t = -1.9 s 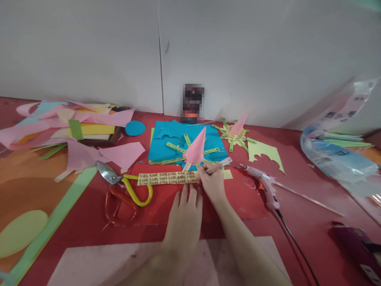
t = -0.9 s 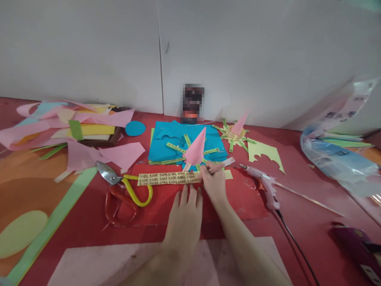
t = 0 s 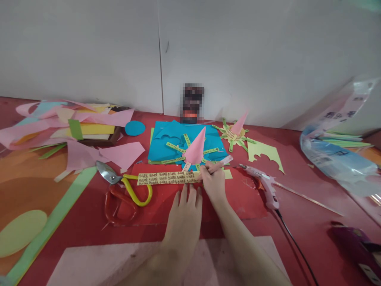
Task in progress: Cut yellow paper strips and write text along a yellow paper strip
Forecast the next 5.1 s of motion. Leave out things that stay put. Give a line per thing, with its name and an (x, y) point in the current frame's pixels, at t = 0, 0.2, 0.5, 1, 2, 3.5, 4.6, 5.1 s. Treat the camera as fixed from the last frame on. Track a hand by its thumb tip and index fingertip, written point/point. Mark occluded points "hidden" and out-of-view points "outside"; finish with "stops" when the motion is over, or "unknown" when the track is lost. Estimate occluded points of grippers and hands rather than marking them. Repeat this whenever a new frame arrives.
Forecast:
pale pink pen: (218, 165) (218, 165) (227, 166) (224, 165) (231, 167) (223, 164) (225, 167) (219, 166)
left hand: (192, 205)/(198, 191) (192, 204)/(198, 190) (193, 203)/(199, 190) (195, 200)/(200, 188) (198, 197)/(200, 185) (208, 201)/(206, 184) stops
right hand: (203, 167)/(207, 176) (204, 167)/(208, 176) (210, 164)/(212, 172) (210, 159)/(210, 170) (214, 159)/(214, 171) (205, 158)/(208, 170) (206, 158)/(206, 170) (201, 160)/(206, 170)

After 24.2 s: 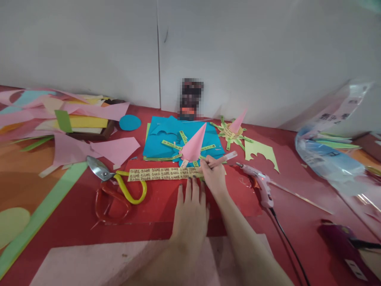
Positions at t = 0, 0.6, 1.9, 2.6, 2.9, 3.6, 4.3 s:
right hand: (202, 160)/(209, 170) (202, 160)/(208, 170) (194, 164)/(201, 174) stops

